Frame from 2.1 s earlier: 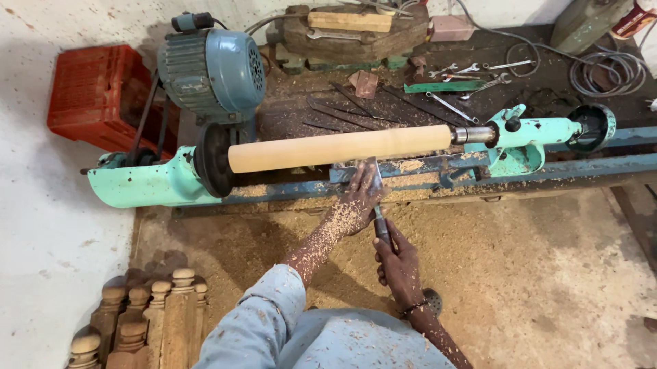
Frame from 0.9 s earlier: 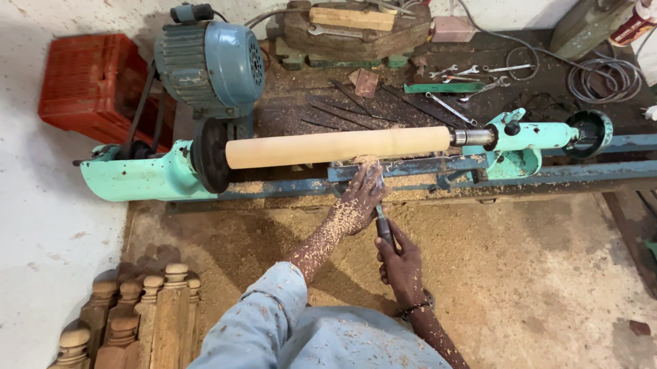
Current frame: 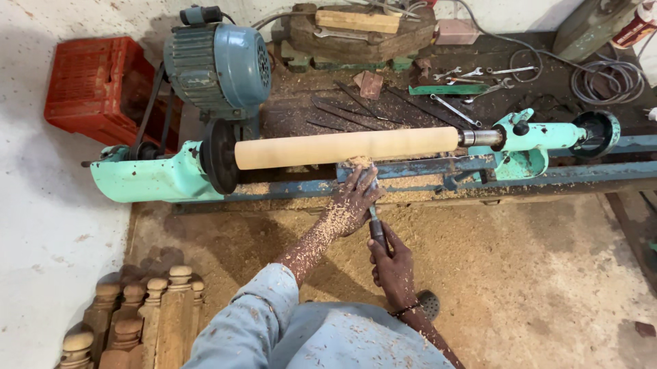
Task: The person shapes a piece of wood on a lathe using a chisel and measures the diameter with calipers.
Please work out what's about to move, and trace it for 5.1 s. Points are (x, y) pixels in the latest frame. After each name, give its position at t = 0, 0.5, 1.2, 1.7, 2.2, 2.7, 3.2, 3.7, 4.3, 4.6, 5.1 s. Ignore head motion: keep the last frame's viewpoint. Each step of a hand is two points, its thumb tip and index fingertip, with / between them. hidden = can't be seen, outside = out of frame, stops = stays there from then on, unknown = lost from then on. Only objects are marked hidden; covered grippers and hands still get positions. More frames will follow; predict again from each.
wide flat chisel with dark handle: (374, 214) (380, 216) (392, 220) (381, 212) (381, 214) (376, 215) (363, 214) (356, 215) (352, 215) (353, 214) (360, 214)
left hand: (367, 211)/(380, 187) (370, 210)/(387, 189) (386, 214)/(406, 191) (377, 208)/(396, 187) (375, 206)/(390, 190) (372, 207)/(387, 189) (364, 210)/(375, 190) (361, 210)/(370, 190) (354, 208)/(365, 191) (354, 209)/(365, 190) (357, 207)/(373, 188)
right hand: (371, 245)/(382, 223) (377, 245)/(387, 225) (398, 251)/(399, 232) (381, 244)/(389, 223) (381, 243)/(389, 223) (374, 243)/(384, 222) (360, 244)/(370, 223) (352, 245)/(364, 223) (346, 246)/(358, 225) (346, 245)/(359, 224) (355, 245)/(367, 223)

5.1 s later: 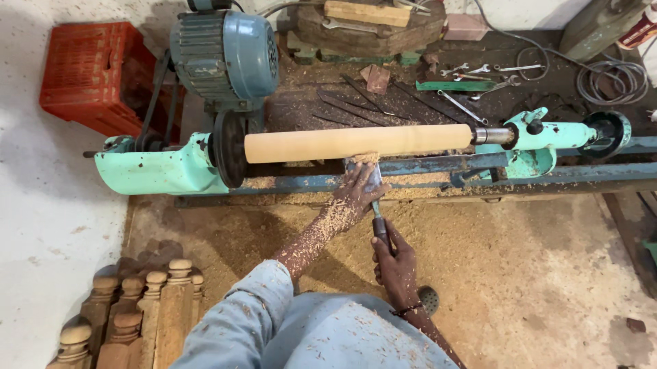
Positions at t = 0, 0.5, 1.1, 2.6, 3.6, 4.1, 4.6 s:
wide flat chisel with dark handle: (377, 211) (385, 211) (393, 210) (405, 215) (406, 208) (414, 207) (421, 205)
left hand: (371, 203)/(390, 185) (377, 198)/(399, 185) (385, 200)/(405, 184) (395, 202)/(416, 183) (401, 196)/(414, 176) (404, 197)/(421, 175) (413, 193)/(428, 173)
right hand: (375, 242)/(385, 220) (385, 241)/(397, 219) (392, 239)/(402, 219) (410, 245)/(415, 224) (407, 235)/(415, 215) (417, 235)/(425, 215) (425, 234)/(432, 215)

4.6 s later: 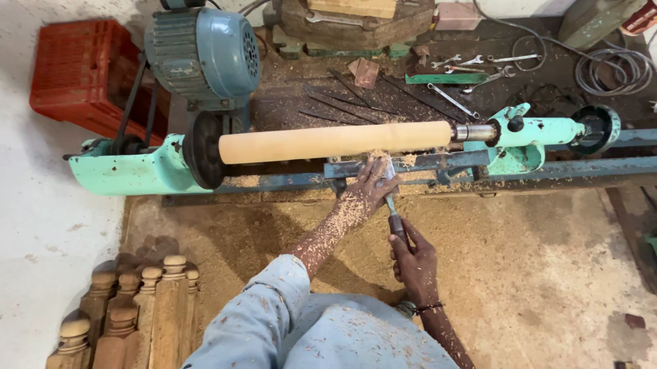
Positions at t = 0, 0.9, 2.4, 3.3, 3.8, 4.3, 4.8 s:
wide flat chisel with dark handle: (392, 208) (404, 208) (422, 205) (428, 205) (423, 205) (416, 206) (433, 213)
left hand: (388, 195)/(401, 174) (401, 195)/(415, 174) (406, 190)/(429, 171) (411, 189)/(436, 172) (410, 191)/(428, 173) (397, 193)/(422, 174) (415, 202)/(436, 180)
right hand: (392, 239)/(402, 219) (405, 238)/(415, 218) (424, 231)/(434, 212) (430, 231)/(440, 212) (423, 232)/(432, 212) (417, 232)/(427, 212) (445, 239)/(432, 228)

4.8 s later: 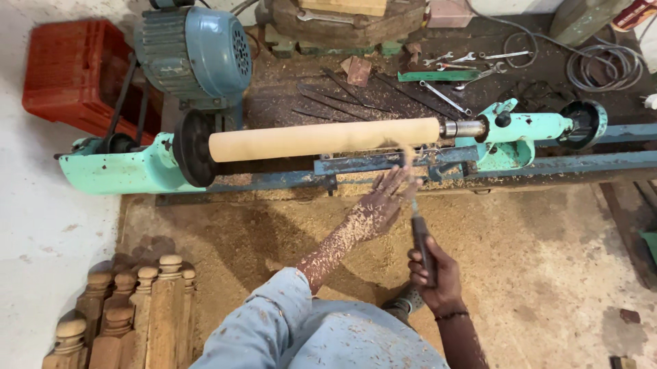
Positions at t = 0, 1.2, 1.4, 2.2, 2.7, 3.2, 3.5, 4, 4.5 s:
wide flat chisel with dark handle: (416, 212) (421, 199) (422, 199) (405, 203) (397, 205) (387, 206) (380, 207) (371, 210) (362, 212)
left hand: (399, 202)/(418, 179) (414, 187)/(430, 166) (415, 187)/(430, 166) (401, 191)/(413, 172) (392, 194)/(404, 173) (379, 197)/(395, 175) (375, 198)/(389, 175) (367, 199)/(379, 178) (361, 200)/(373, 180)
right hand: (427, 239)/(415, 228) (424, 224)/(430, 206) (424, 224)/(430, 207) (406, 228)/(415, 210) (396, 231)/(404, 212) (386, 234)/(397, 215) (379, 236)/(389, 216) (369, 239)/(378, 219) (360, 243)/(372, 222)

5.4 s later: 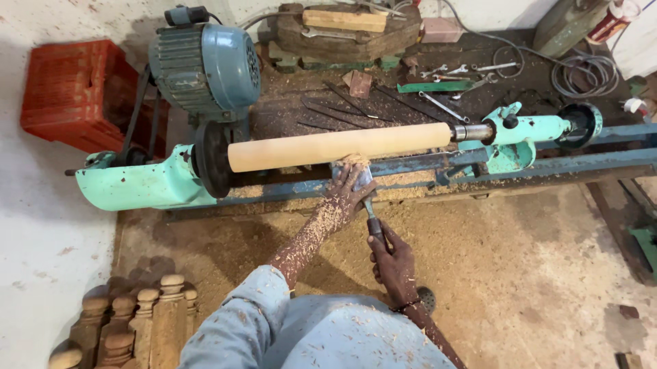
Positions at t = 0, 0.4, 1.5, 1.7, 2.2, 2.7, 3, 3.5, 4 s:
wide flat chisel with dark handle: (371, 212) (362, 212) (353, 215) (350, 215) (401, 210) (442, 230) (459, 216) (477, 186) (478, 188)
left hand: (366, 203)/(376, 183) (360, 203)/(368, 183) (349, 205)/(359, 185) (352, 203)/(357, 184) (361, 188)/(360, 157) (389, 131)/(376, 116) (424, 119)/(406, 119) (442, 176)/(473, 156) (463, 182)/(478, 158)
right hand: (372, 239)/(380, 220) (360, 241)/(369, 221) (348, 244)/(358, 224) (346, 244)/(356, 224) (407, 236)/(395, 227) (444, 261)/(446, 248) (461, 244)/(465, 231) (488, 208)/(485, 196) (489, 206)/(487, 196)

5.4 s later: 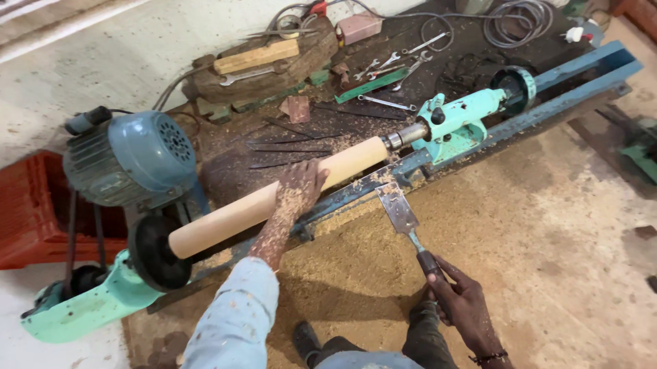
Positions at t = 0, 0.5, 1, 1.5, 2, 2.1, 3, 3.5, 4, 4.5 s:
wide flat chisel with dark handle: (418, 245) (437, 257) (389, 238) (372, 233) (373, 233) (372, 231) (366, 236) (374, 231) (419, 229) (463, 242)
left hand: (326, 171)/(315, 162) (347, 165)/(336, 152) (328, 179)/(326, 160) (363, 230)/(370, 208) (365, 228)/(372, 208) (365, 228)/(372, 207) (356, 232)/(361, 208) (366, 225)/(368, 200) (347, 174)/(332, 151) (371, 147)/(356, 146)
right hand: (432, 277)/(434, 259) (450, 290)/(451, 272) (400, 268)/(402, 247) (382, 261)/(384, 241) (384, 261)/(386, 240) (384, 261)/(386, 240) (376, 266)/(377, 246) (384, 261)/(387, 240) (431, 260)/(432, 242) (473, 277)/(476, 259)

